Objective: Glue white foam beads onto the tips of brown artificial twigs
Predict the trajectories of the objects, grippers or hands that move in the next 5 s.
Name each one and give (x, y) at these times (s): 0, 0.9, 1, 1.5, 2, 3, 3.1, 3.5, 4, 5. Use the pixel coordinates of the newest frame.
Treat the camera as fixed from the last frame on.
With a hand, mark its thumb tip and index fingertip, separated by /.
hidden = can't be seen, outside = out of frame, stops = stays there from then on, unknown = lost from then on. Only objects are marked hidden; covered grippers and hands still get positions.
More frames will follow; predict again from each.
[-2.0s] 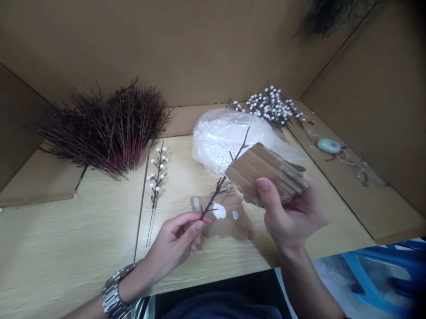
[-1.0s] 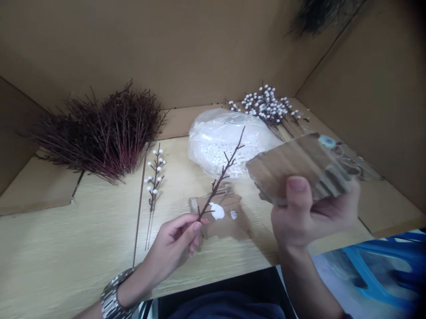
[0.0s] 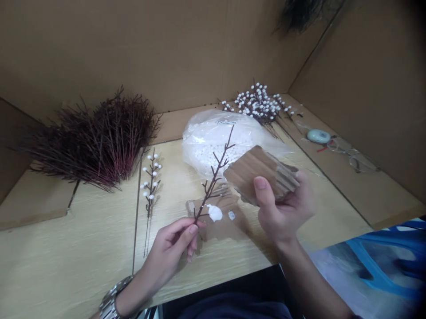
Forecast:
brown artificial twig: (216, 175) (220, 177) stops
torn corrugated cardboard piece: (262, 175) (271, 171) (272, 170) (273, 172) (272, 171) (264, 169) (264, 169) (262, 169) (269, 172) (306, 164)
right hand: (252, 180)/(264, 173) (265, 174)/(272, 181) (265, 173)/(273, 182) (266, 176)/(277, 179) (264, 176)/(273, 171) (261, 172)/(270, 159) (262, 171)/(268, 159) (260, 171)/(267, 161) (264, 173)/(274, 163) (308, 168)/(308, 164)

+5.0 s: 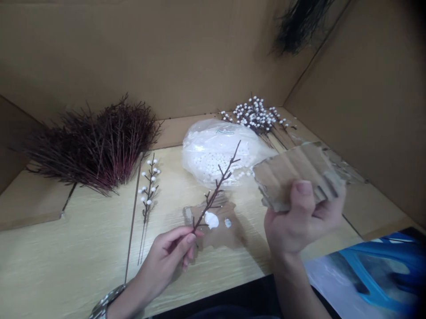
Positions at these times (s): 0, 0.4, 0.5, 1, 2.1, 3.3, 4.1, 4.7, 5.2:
brown artificial twig: (218, 186) (210, 183) (210, 183) (211, 184) (213, 183) (220, 187) stops
torn corrugated cardboard piece: (298, 175) (274, 172) (270, 171) (267, 172) (265, 171) (275, 179) (276, 180) (288, 181) (282, 184)
left hand: (196, 233)/(202, 238) (195, 231)/(200, 238) (195, 232)/(200, 238) (194, 231)/(200, 238) (194, 233)/(200, 239) (197, 234)/(200, 247) (197, 235)/(201, 245) (197, 235)/(201, 244) (196, 235)/(199, 249)
right hand: (299, 179)/(299, 175) (279, 172)/(278, 162) (275, 171)/(274, 160) (270, 171)/(269, 162) (269, 171)/(269, 163) (270, 184)/(285, 176) (273, 186)/(287, 178) (285, 186)/(296, 183) (273, 191)/(295, 182)

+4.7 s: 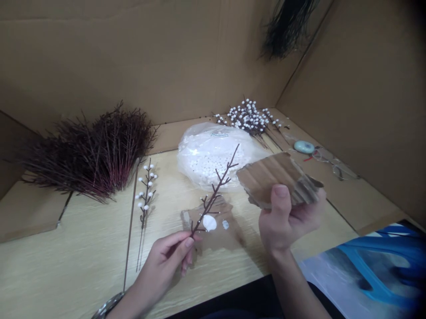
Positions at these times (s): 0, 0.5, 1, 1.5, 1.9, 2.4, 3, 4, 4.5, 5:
torn corrugated cardboard piece: (278, 181) (272, 184) (264, 187) (265, 189) (268, 190) (270, 187) (287, 167) (278, 170) stops
right hand: (275, 186)/(285, 183) (265, 191)/(284, 181) (261, 192)/(274, 180) (263, 195)/(271, 183) (264, 195)/(274, 184) (266, 195)/(286, 183) (282, 180)/(292, 178) (272, 180)/(282, 180) stops

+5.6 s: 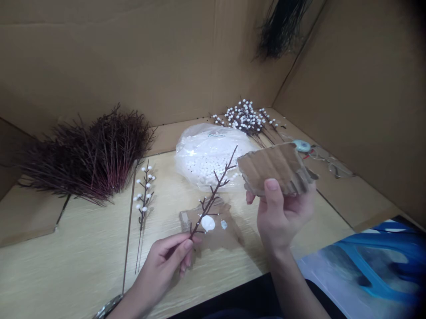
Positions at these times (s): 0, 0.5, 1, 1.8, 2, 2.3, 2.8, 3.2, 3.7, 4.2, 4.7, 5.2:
torn corrugated cardboard piece: (275, 169) (273, 174) (277, 174) (282, 174) (284, 182) (288, 181) (275, 167) (267, 173) (280, 172) (297, 167) (281, 147) (281, 146)
left hand: (193, 240)/(200, 248) (193, 239)/(200, 249) (193, 239)/(200, 249) (194, 241)/(198, 253) (195, 242)/(199, 251) (196, 241)/(199, 253) (195, 242)/(199, 252) (196, 242)/(200, 254) (195, 243)/(200, 249) (196, 243)/(198, 253) (194, 242)/(196, 257) (193, 242)/(197, 252)
right hand: (268, 181)/(279, 180) (263, 185)/(272, 182) (264, 185)/(278, 178) (269, 185)/(282, 180) (269, 190)/(286, 182) (275, 189)/(290, 186) (275, 174)/(275, 182) (270, 176)/(275, 186) (277, 178)/(283, 187) (290, 177)/(294, 187) (283, 147)/(287, 165) (281, 150)/(286, 170)

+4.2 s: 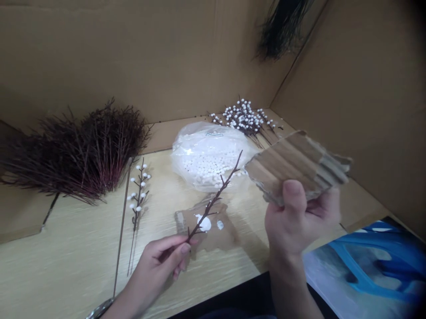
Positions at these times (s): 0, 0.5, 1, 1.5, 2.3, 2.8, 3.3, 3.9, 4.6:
torn corrugated cardboard piece: (296, 168) (281, 147) (281, 147) (287, 146) (283, 149) (279, 150) (276, 151) (294, 138) (278, 146)
right hand: (290, 178)/(293, 189) (284, 147)/(287, 165) (282, 150)/(285, 170) (285, 151)/(293, 172) (284, 153)/(293, 178) (279, 156)/(292, 177) (279, 156)/(292, 175) (295, 145)/(296, 164) (283, 150)/(286, 174)

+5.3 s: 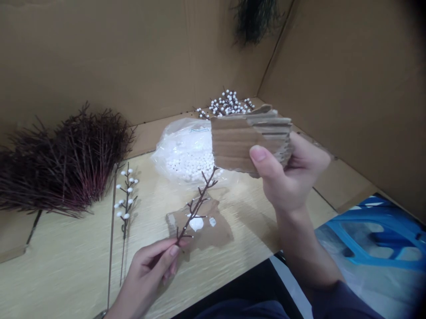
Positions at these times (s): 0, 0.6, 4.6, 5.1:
brown artificial twig: (202, 195) (202, 194) (167, 191) (147, 184)
torn corrugated cardboard piece: (250, 142) (250, 141) (225, 224) (225, 224)
left hand: (177, 245)/(185, 249) (177, 246)/(185, 249) (165, 240)/(175, 237) (143, 238)/(159, 228)
right hand: (253, 147)/(269, 171) (253, 144)/(267, 169) (239, 203)/(229, 199) (216, 162)/(219, 162)

